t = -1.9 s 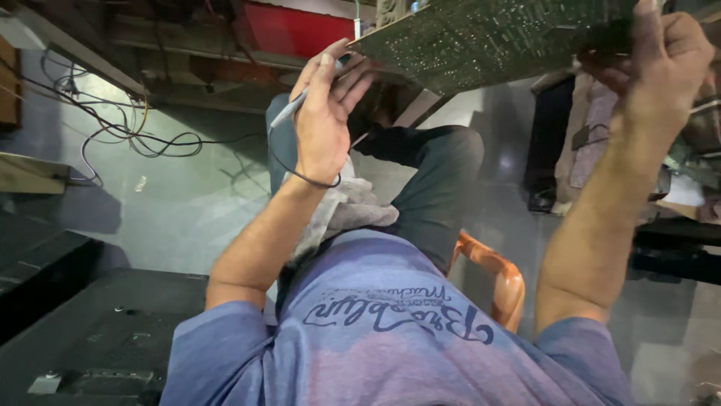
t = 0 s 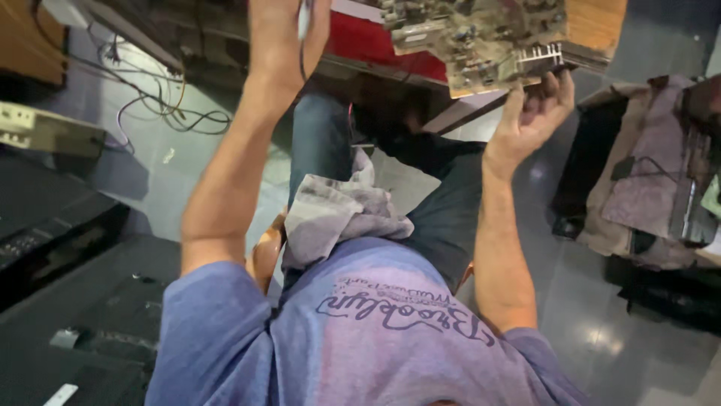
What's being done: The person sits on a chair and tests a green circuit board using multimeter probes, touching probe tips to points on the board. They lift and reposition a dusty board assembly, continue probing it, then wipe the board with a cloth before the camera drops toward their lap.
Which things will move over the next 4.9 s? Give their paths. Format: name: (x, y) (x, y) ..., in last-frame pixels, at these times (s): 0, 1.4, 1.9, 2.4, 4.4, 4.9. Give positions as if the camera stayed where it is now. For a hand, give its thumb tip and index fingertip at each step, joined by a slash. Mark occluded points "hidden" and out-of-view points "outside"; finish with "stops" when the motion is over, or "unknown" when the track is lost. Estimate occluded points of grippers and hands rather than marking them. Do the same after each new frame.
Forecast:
dusty green circuit board: (479, 39) (518, 72) stops
gray cloth: (338, 211) (342, 155) (341, 217) (409, 191) (181, 156) (181, 156)
left hand: (316, 10)/outside (226, 93)/(232, 86) (148, 176)/(160, 161) (313, 109)/(313, 96) unknown
right hand: (517, 92)/(563, 77) (408, 159)/(408, 164) (564, 292)/(547, 265) (513, 161)/(539, 139) unknown

